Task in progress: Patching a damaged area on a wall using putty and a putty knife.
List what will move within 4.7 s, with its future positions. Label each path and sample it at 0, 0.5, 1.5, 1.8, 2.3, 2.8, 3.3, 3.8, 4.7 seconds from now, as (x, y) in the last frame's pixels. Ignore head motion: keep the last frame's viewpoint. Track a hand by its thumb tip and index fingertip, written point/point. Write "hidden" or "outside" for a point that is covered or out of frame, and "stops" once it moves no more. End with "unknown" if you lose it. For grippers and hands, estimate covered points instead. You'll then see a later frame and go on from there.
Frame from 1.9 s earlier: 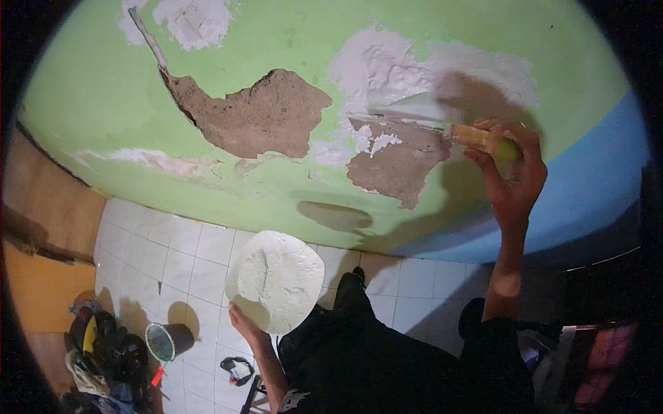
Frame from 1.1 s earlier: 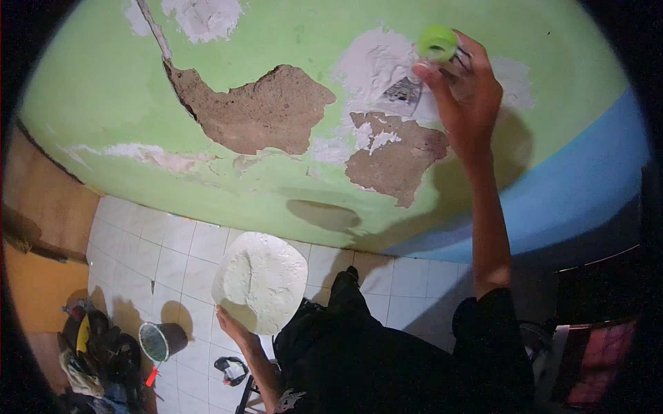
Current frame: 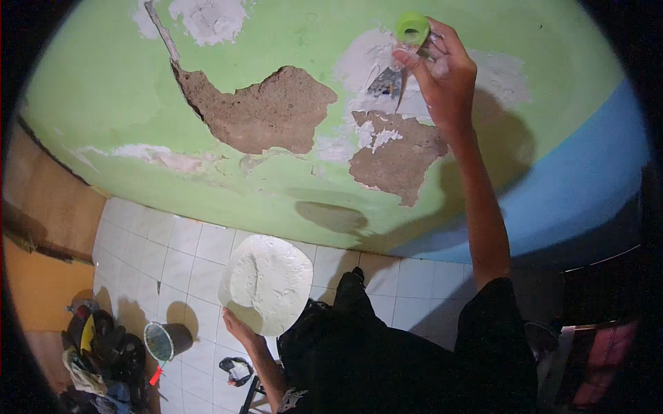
white plate of putty: (266, 285) (264, 283) (268, 265) (269, 268) (279, 262) (326, 225) (334, 223) (327, 239) (320, 216)
putty knife with green handle: (397, 64) (394, 81) (419, 62) (465, 79) (467, 143) (450, 140) (433, 138) (427, 131) (426, 131)
left hand: (226, 309)/(230, 299) (219, 308)/(227, 299) (221, 291)/(230, 285) (221, 297)/(229, 290) (232, 289)/(240, 281) (266, 246)/(278, 245) (271, 243)/(283, 244) (266, 262)/(276, 262) (251, 245)/(266, 243)
right hand: (397, 51)/(416, 21) (402, 64)/(424, 33) (425, 53)/(450, 17) (502, 71)/(518, 59) (504, 164)/(514, 152) (479, 159)/(490, 146) (458, 151)/(467, 142) stops

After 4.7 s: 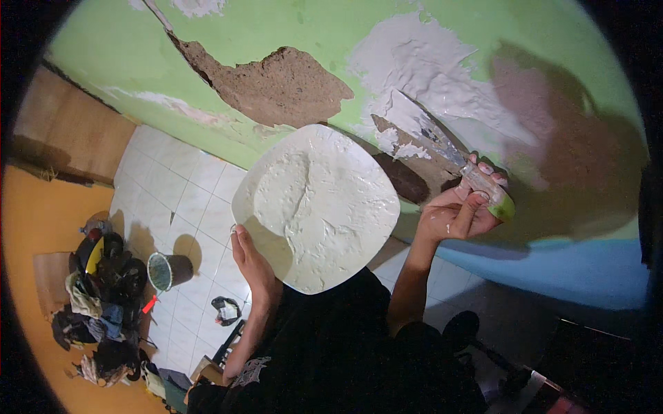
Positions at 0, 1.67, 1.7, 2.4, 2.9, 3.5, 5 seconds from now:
white plate of putty: (315, 209) (296, 208) (297, 208) (299, 206) (310, 213) (332, 216) (313, 217)
putty knife with green handle: (456, 158) (327, 225) (328, 226) (344, 258) (448, 205) (473, 153) (474, 142)
left hand: (237, 228)/(254, 225) (231, 238)/(244, 229) (231, 238)/(244, 229) (232, 241)/(245, 233) (241, 240)/(250, 229) (265, 233)/(276, 226) (248, 234)/(259, 224)
right hand: (483, 195)/(500, 182) (345, 276)/(359, 276) (343, 273)/(356, 271) (359, 314)/(378, 313) (482, 239)/(500, 228) (503, 186)/(529, 186) (499, 163)/(546, 151)

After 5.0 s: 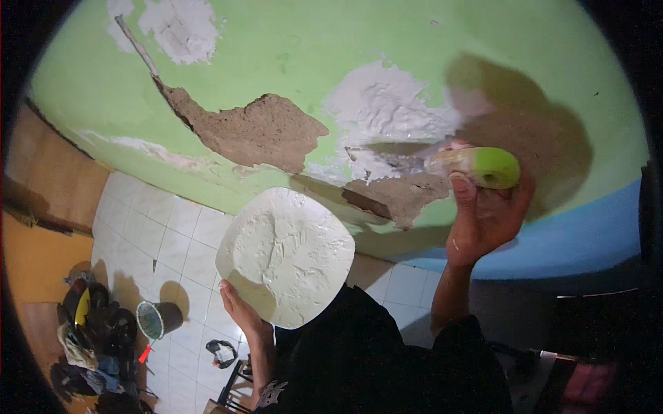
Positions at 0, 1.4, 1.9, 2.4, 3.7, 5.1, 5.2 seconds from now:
white plate of putty: (285, 258) (266, 266) (266, 272) (275, 269) (323, 274) (315, 263) (322, 257)
putty knife with green handle: (427, 164) (311, 258) (311, 262) (318, 256) (367, 252) (358, 249) (372, 249)
left hand: (222, 282)/(233, 271) (206, 284)/(215, 273) (208, 291)/(216, 279) (217, 299)/(224, 287) (276, 304)/(282, 295) (269, 295)/(270, 280) (271, 298)/(271, 285)

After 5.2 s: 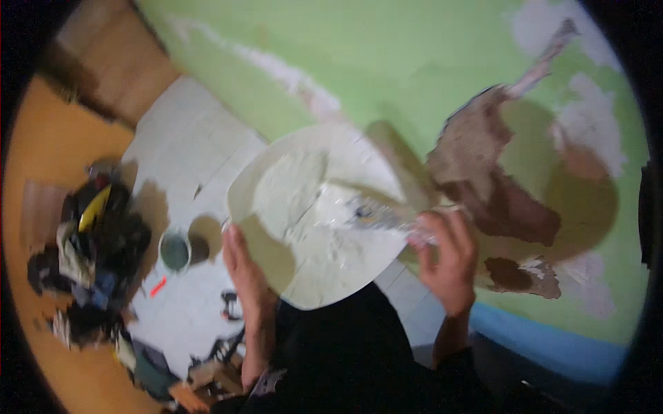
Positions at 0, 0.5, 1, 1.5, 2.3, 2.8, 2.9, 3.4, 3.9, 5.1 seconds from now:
white plate of putty: (316, 214) (300, 194) (309, 200) (284, 204) (284, 210) (281, 202) (276, 197) (276, 194) (273, 206) (277, 221)
putty knife with green handle: (387, 219) (365, 213) (379, 240) (367, 258) (406, 245) (375, 320) (356, 329) (327, 313) (330, 271) (422, 254)
left hand: (222, 236)/(237, 225) (214, 189)/(230, 181) (212, 160)/(241, 157) (184, 169)/(215, 164) (170, 190)/(199, 184) (163, 205)/(195, 200) (163, 206)/(197, 202) (163, 215)/(190, 207) (158, 223)/(182, 215) (158, 206)/(203, 194)
right hand: (406, 238)/(409, 217) (388, 241)/(401, 221) (404, 295)/(410, 283) (382, 318)/(398, 304) (452, 303)/(448, 284) (411, 387)/(401, 360) (391, 400)/(379, 373) (353, 366)/(334, 344) (356, 332)/(339, 306) (448, 331)/(487, 320)

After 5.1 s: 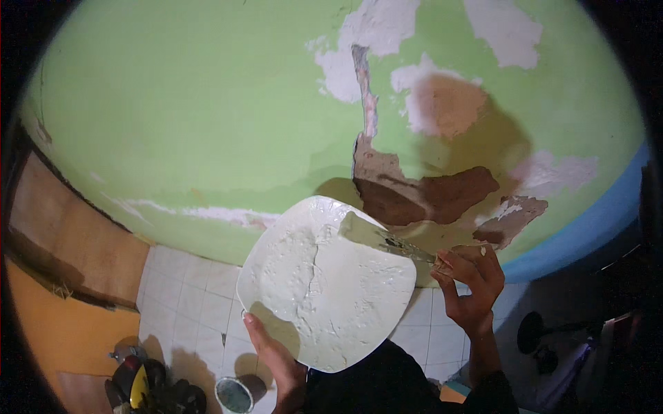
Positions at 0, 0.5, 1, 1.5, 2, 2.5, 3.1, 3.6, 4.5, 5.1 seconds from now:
white plate of putty: (325, 284) (320, 282) (322, 285) (320, 284) (314, 281) (308, 284) (302, 289) (294, 292) (287, 296) (284, 299)
putty knife with green handle: (408, 250) (450, 130) (435, 69) (442, 61) (432, 58) (431, 68) (415, 105) (404, 113) (391, 100) (383, 104)
left hand: (246, 316)/(264, 295) (239, 315)/(256, 294) (246, 317)/(259, 302) (247, 315)/(259, 300) (246, 313)/(257, 300) (246, 316)/(257, 302) (243, 321)/(254, 307) (239, 326)/(250, 313) (236, 333)/(242, 320) (235, 334)/(241, 322)
right hand: (439, 271)/(445, 255) (482, 167)/(485, 148) (472, 85)/(470, 68) (481, 78)/(477, 62) (470, 72)/(467, 57) (468, 79)/(466, 66) (440, 138)/(443, 119) (426, 141)/(428, 128) (408, 134)/(405, 115) (392, 137)/(393, 119)

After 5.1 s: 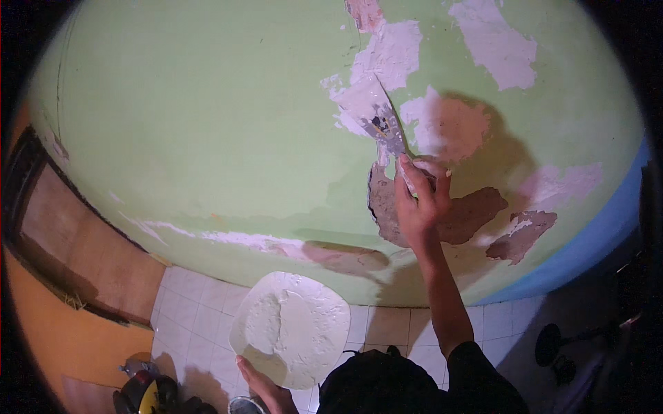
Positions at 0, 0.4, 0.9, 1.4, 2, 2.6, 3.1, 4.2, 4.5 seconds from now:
putty knife with green handle: (394, 141) (390, 153) (385, 141) (373, 141) (370, 172) (370, 149) (378, 135) (458, 122) (439, 88)
right hand: (403, 176)/(403, 159) (400, 187)/(404, 172) (386, 182)/(396, 166) (363, 181)/(379, 168) (362, 200)/(377, 187) (375, 188)/(380, 175) (380, 170)/(390, 158) (499, 139)/(489, 115) (480, 108)/(467, 84)

